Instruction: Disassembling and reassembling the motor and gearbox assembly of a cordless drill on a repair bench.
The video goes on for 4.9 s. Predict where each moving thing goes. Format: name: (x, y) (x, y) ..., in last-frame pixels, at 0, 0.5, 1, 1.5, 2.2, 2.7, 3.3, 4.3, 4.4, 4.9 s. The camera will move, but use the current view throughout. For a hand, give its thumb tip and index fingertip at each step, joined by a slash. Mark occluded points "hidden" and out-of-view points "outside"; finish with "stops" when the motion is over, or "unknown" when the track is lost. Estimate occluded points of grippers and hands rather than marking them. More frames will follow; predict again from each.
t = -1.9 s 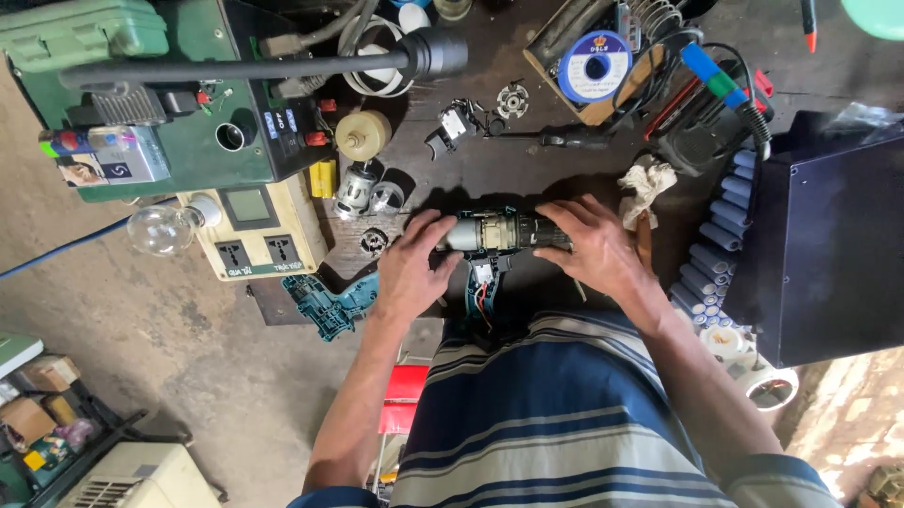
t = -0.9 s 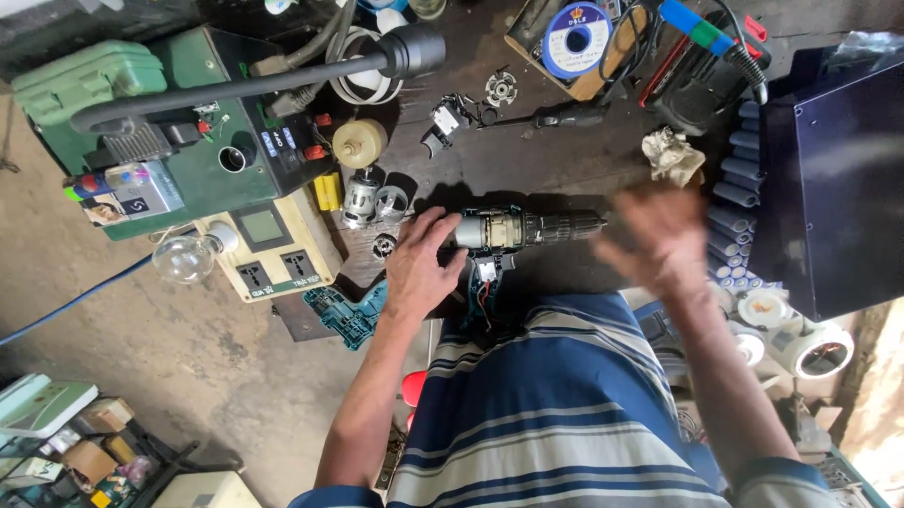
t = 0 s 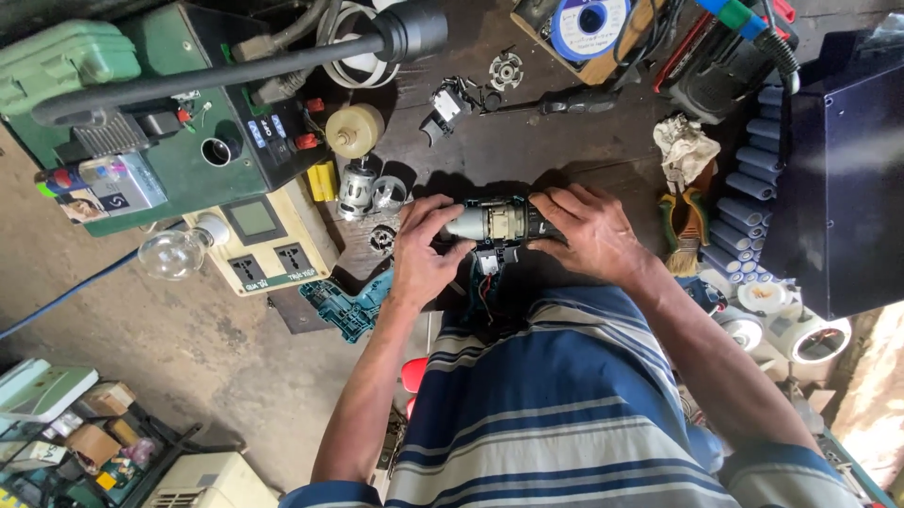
opened teal cordless drill with motor and gearbox: (496, 233) (496, 233) (496, 232) (498, 232) (497, 234) (498, 233) (500, 234) (494, 269) (492, 258) (494, 266)
left hand: (473, 243)/(461, 210) (478, 243)/(463, 214) (476, 240)/(465, 211) (475, 242)/(465, 212) (477, 245)/(472, 213) (474, 242)/(473, 211) (481, 250)/(459, 197) (477, 287)/(477, 247) (474, 272)/(473, 232) (481, 279)/(480, 237)
right hand: (528, 242)/(531, 198) (529, 245)/(530, 198) (528, 245)/(531, 199) (528, 247)/(530, 199) (527, 243)/(529, 196) (531, 245)/(530, 199) (526, 245)/(530, 198) (517, 281)/(517, 235) (512, 268)/(511, 219) (517, 275)/(512, 222)

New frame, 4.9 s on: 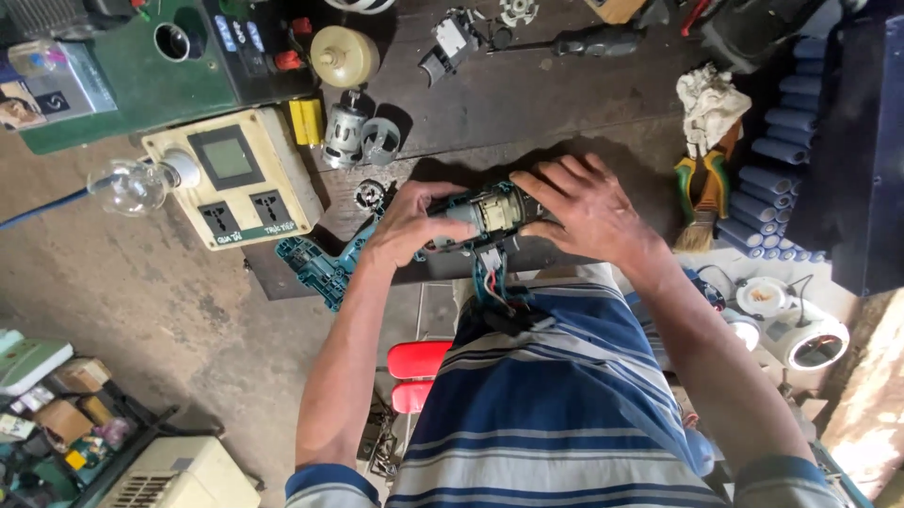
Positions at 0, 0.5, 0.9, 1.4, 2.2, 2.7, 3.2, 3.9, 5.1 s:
opened teal cordless drill with motor and gearbox: (493, 227) (507, 278) (504, 256) (489, 274) (470, 311) (472, 328) (417, 337) (406, 346) (425, 309)
left hand: (477, 240)/(478, 196) (472, 303)/(468, 237) (419, 247)/(424, 207) (400, 281)/(393, 224) (406, 394)/(379, 285) (405, 409)/(385, 318) (375, 396)/(349, 301) (351, 381)/(342, 302) (302, 312)/(346, 260)
right hand: (517, 238)/(515, 178) (561, 295)/(549, 240) (573, 277)/(574, 196) (566, 293)/(559, 214) (537, 296)/(535, 219) (518, 283)/(529, 225) (493, 262)/(481, 260) (519, 276)/(469, 268) (519, 305)/(514, 213)

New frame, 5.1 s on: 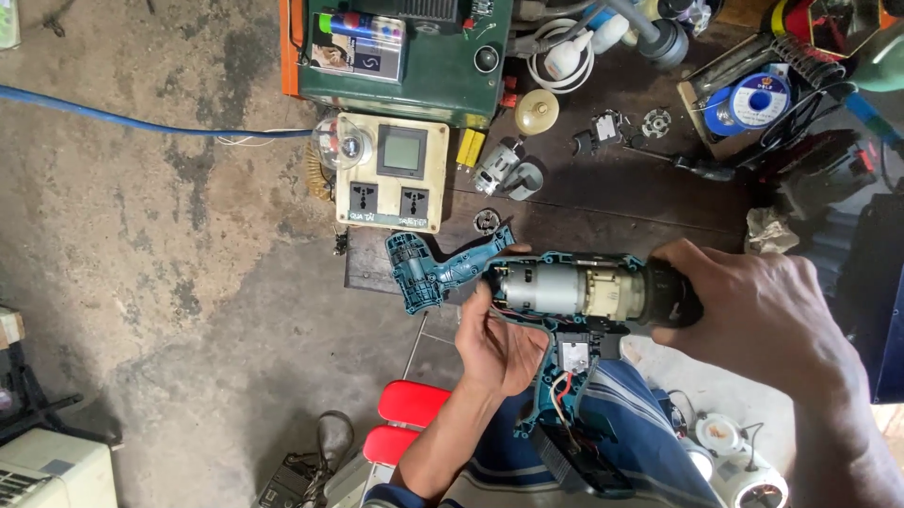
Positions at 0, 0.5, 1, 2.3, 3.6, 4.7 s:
opened teal cordless drill with motor and gearbox: (582, 309) (577, 317) (577, 314) (554, 307) (540, 311) (538, 329)
left hand: (483, 283)/(528, 252) (475, 295)/(520, 258) (476, 293)/(519, 255) (517, 307)/(504, 262) (515, 304)/(505, 282) (502, 323)/(492, 284)
right hand: (658, 326)/(666, 255) (646, 343)/(670, 265) (649, 322)/(661, 263) (609, 320)/(634, 273) (599, 334)/(614, 284) (636, 328)/(620, 303)

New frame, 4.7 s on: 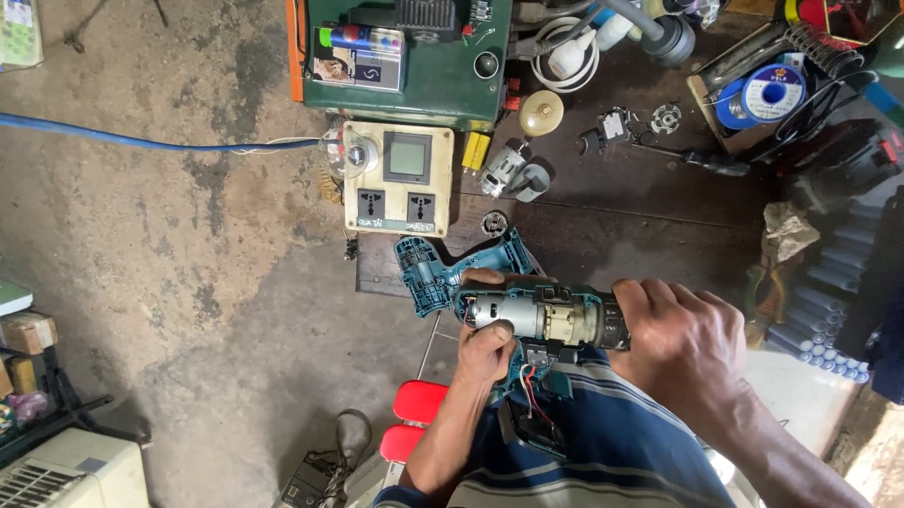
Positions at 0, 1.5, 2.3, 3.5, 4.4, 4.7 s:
opened teal cordless drill with motor and gearbox: (544, 332) (582, 300) (620, 295) stops
left hand: (508, 326)/(497, 287) (576, 253)/(572, 246) (670, 283)/(650, 268) (596, 330)/(593, 288) (621, 318)/(595, 285) (612, 322)/(596, 287)
right hand: (643, 329)/(626, 304) (589, 341)/(624, 325) (590, 310)/(569, 327) (655, 304)/(685, 282) (648, 300)/(672, 288) (650, 300)/(677, 287)

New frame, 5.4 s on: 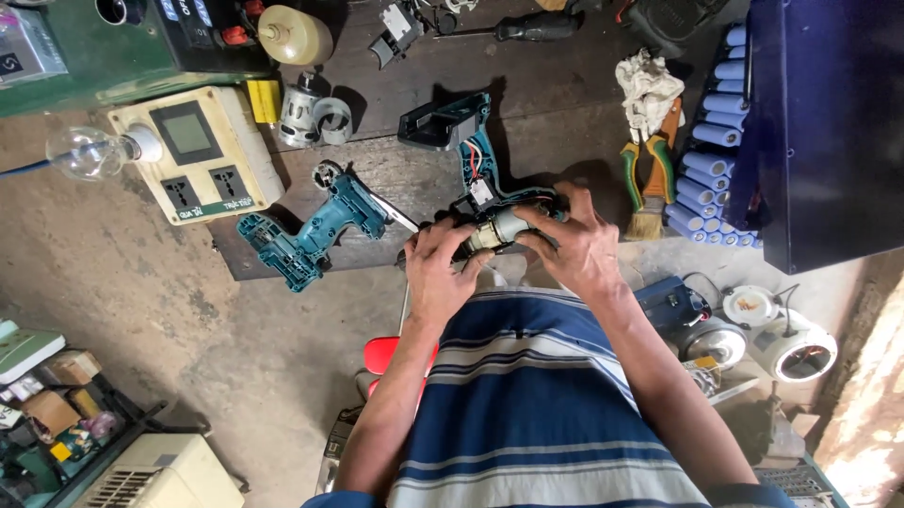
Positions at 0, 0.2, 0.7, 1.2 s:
right hand: (518, 234)/(517, 213) (512, 231)/(519, 208) (512, 237)/(524, 211) (520, 237)/(539, 204)

